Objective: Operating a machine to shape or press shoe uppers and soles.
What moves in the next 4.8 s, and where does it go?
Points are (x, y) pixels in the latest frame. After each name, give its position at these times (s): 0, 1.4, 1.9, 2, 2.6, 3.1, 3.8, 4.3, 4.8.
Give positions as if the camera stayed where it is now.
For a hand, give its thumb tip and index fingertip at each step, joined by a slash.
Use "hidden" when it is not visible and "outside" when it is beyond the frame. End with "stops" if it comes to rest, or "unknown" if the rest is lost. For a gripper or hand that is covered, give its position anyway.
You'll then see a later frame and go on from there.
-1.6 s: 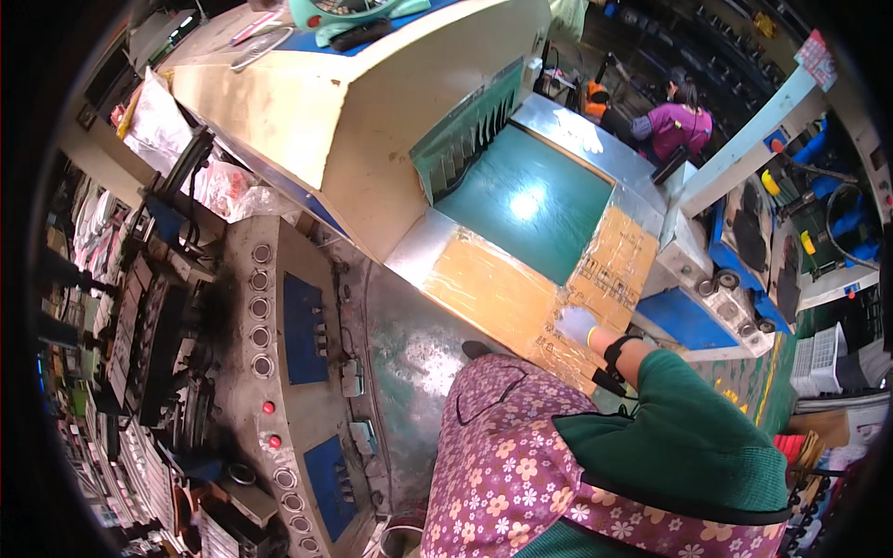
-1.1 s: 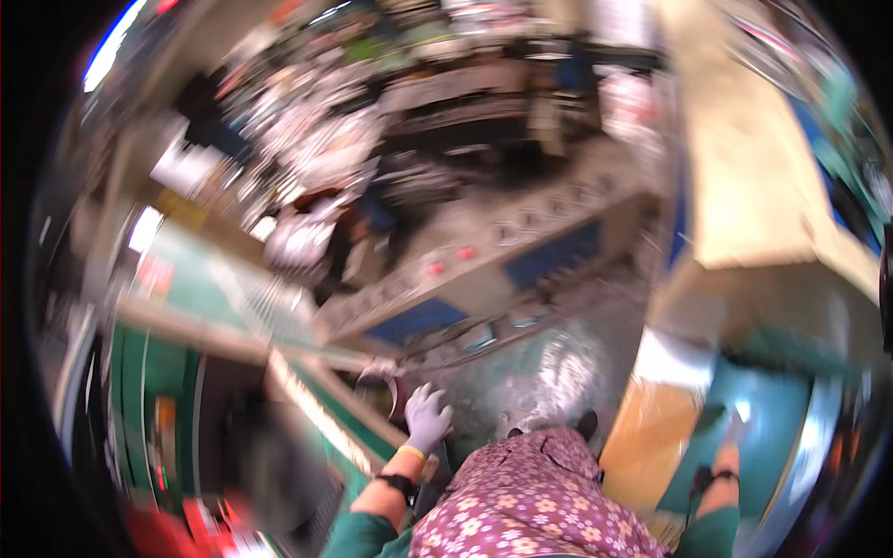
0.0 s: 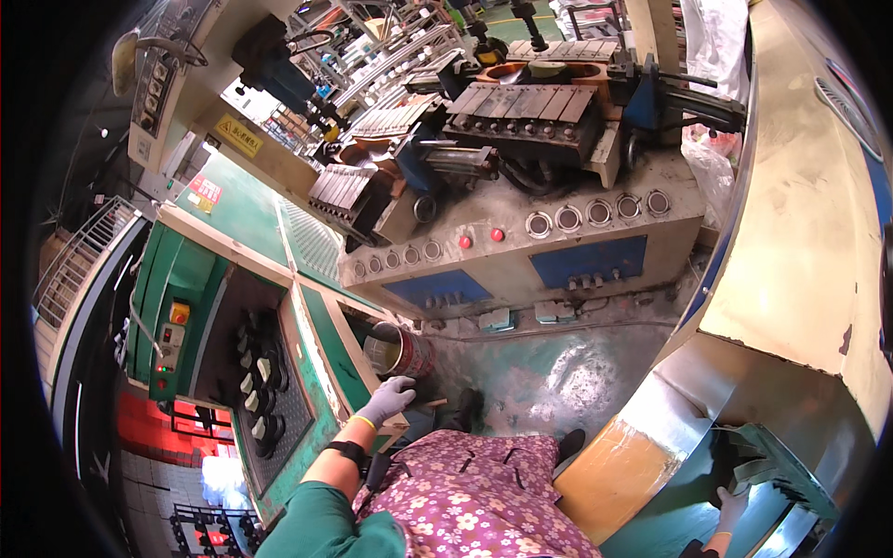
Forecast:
black shoe on a last: (726, 466) (306, 286) (306, 179) (323, 163) (352, 144) (367, 153) (350, 136) stops
left hand: (412, 394)/(412, 382) (330, 292)/(340, 285) (303, 310)/(299, 308) (302, 333)/(294, 334) (304, 346)/(294, 344) (306, 347)/(295, 345) (312, 349)/(300, 348) (319, 326)/(300, 316) (322, 324)/(302, 317)
right hand: (722, 492)/(748, 482) (341, 333)/(354, 279) (336, 181)/(349, 167) (346, 161)/(358, 151) (364, 140)/(372, 136) (392, 162)/(391, 145) (364, 175)/(370, 171) (536, 355)/(546, 356) (577, 441)/(582, 440)

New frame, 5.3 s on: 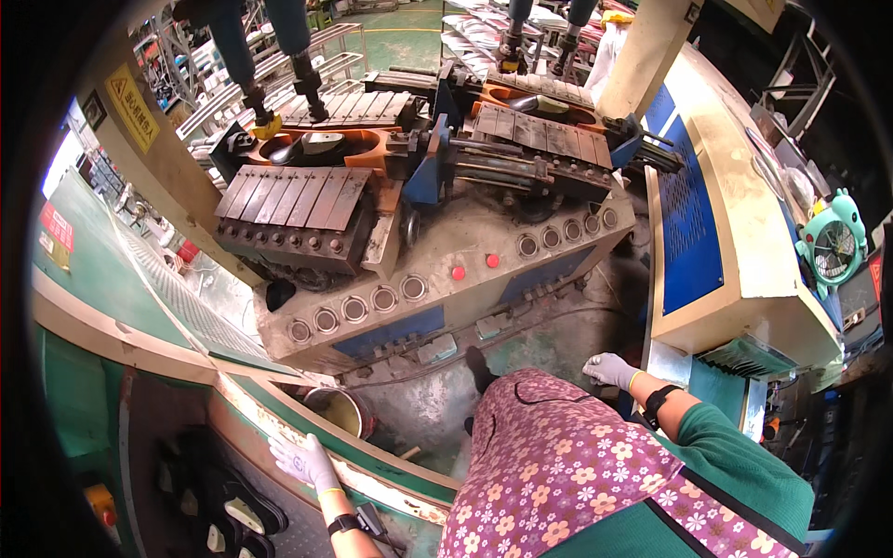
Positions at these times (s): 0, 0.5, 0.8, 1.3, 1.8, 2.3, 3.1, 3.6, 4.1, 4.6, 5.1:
black shoe on a last: (540, 105) (540, 105) (540, 105) (540, 105) (531, 105) (551, 88) (384, 532) outside hidden hidden hidden
left hand: (312, 435)/(275, 431) (306, 430)/(271, 429) (370, 391)/(342, 393) (469, 413)/(458, 419) (491, 420)/(483, 423) (502, 371)/(484, 376) (363, 538)/(346, 515) outside (338, 501)/(313, 500) (565, 376)/(560, 359) (548, 408)/(543, 399)
right hand: (585, 374)/(590, 380) (595, 313)/(591, 319) (600, 146)/(599, 140) (567, 125)/(573, 112) (546, 127)/(543, 109) (571, 109)/(571, 84) (500, 446)/(449, 424) (493, 474)/(458, 456) (572, 428)/(569, 416) (701, 414)/(700, 415) (707, 346)/(705, 344)

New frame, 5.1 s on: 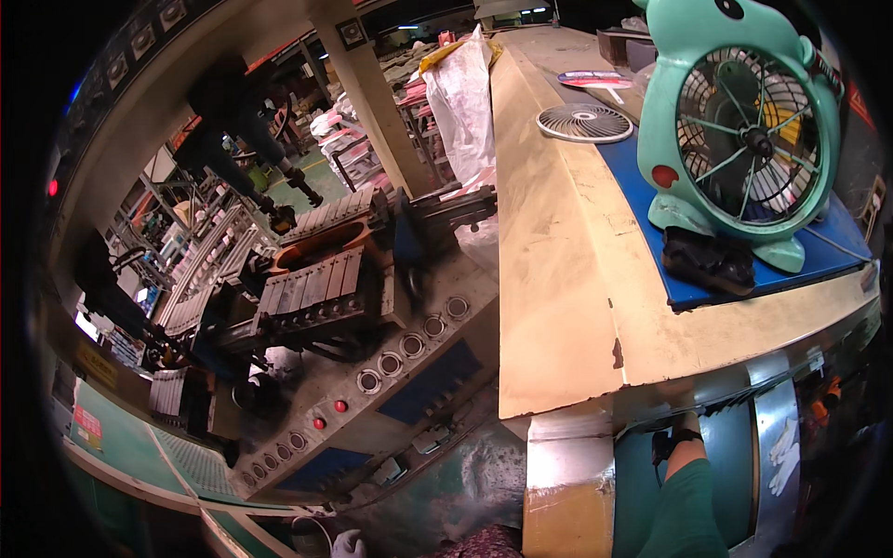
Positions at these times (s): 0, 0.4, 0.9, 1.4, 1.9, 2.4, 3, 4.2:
black shoe on a last: hidden hidden (514, 527) (268, 479) (260, 285) (287, 210) (295, 242) (275, 254)
left hand: (360, 540)/(359, 532) (359, 548)/(357, 542) (421, 500)/(439, 504) (301, 461)/(325, 464) (276, 297)/(271, 282) (297, 323)/(309, 312) (347, 507)/(359, 509) outside
right hand: (683, 370)/(684, 365) (703, 426)/(697, 418) (545, 547)/(547, 510) (299, 485)/(273, 437) (311, 313)/(322, 299) (340, 213)/(347, 195) (319, 240)/(322, 230) (396, 415)/(403, 416)

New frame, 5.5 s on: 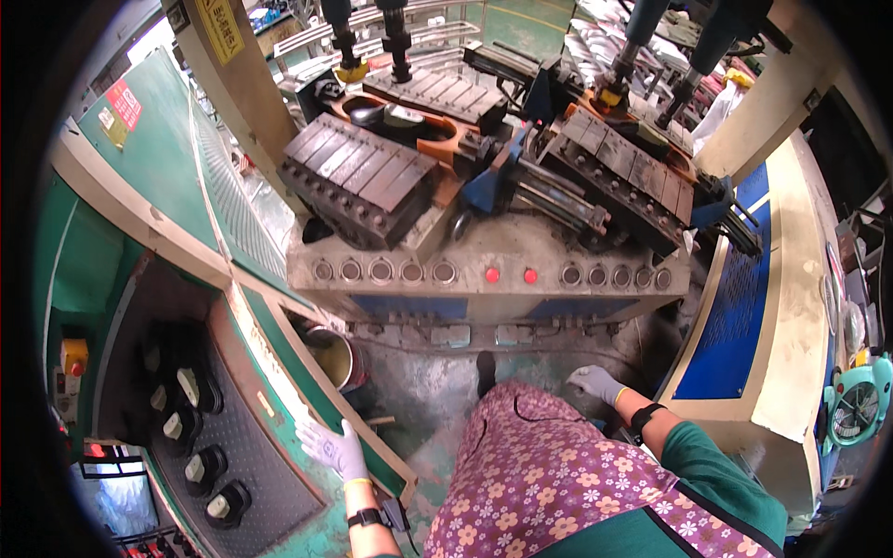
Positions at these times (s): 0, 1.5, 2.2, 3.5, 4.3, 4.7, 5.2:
black shoe on a last: (393, 120) (390, 130) (383, 173) hidden hidden hidden hidden
left hand: (342, 427)/(301, 420) (299, 388)/(266, 384) (287, 378)/(262, 371) (226, 440)/(243, 443) (519, 433)/(518, 420) (495, 445)/(488, 434) (522, 440)/(513, 430)
right hand: (571, 386)/(567, 385) (402, 134)/(416, 132) (427, 173)/(421, 177) (495, 463)/(500, 449) (666, 475)/(682, 476) (690, 470)/(698, 467) (669, 516)/(677, 512)

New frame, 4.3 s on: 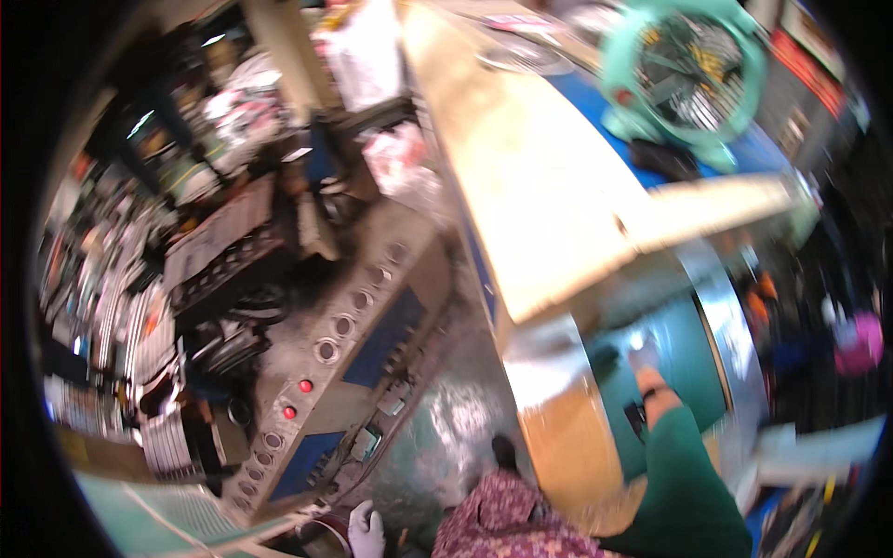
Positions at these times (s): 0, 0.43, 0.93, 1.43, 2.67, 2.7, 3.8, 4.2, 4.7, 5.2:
black shoe on a last: hidden hidden (668, 361) (445, 455) (161, 392) (161, 392) (170, 388) (155, 383) stops
left hand: (378, 510)/(371, 499) (395, 521)/(389, 515) (419, 496)/(412, 491) (434, 467)/(453, 444) outside outside outside outside stops
right hand: (638, 348)/(657, 328) (662, 310)/(668, 297) (679, 386)/(687, 367) (484, 468)/(482, 425) (163, 383)/(167, 373) (163, 383)/(166, 374) (188, 384)/(178, 366) (200, 442)/(194, 439) (454, 425)/(453, 421) (403, 435)/(418, 429)

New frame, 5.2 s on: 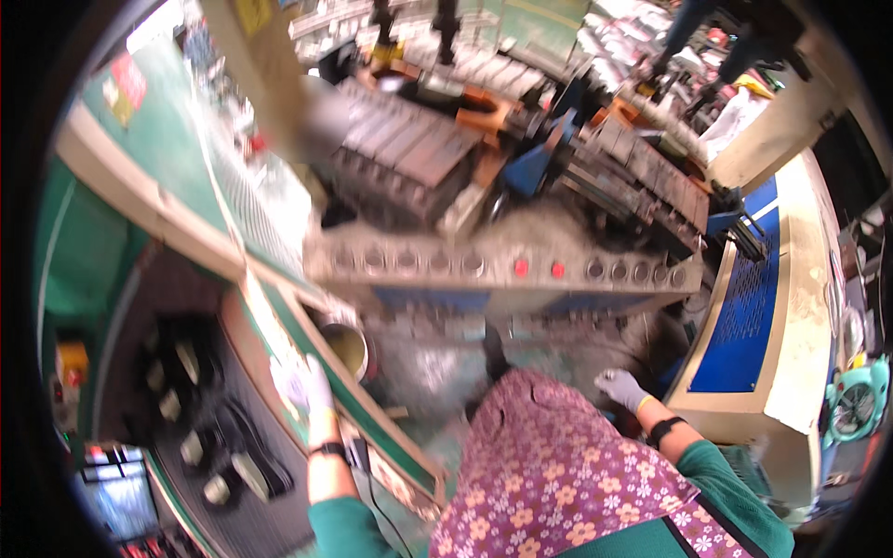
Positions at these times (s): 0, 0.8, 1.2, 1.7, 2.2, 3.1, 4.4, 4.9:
black shoe on a last: (667, 137) (667, 137) (653, 138) (668, 133) (690, 155) (247, 502) hidden hidden
left hand: (310, 354)/(285, 344) (479, 338)/(457, 326) (489, 395)/(480, 391) (529, 348)/(508, 343) (707, 218)/(652, 172) (235, 518)/(233, 504) (585, 447)/(586, 425) (570, 430)/(562, 416)
right hand: (595, 381)/(600, 385) (679, 163)/(687, 144) (666, 164)/(665, 144) (684, 162)/(689, 140) (707, 217)/(716, 169) (514, 463)/(499, 435) (677, 478)/(687, 478) (706, 472)/(710, 469)

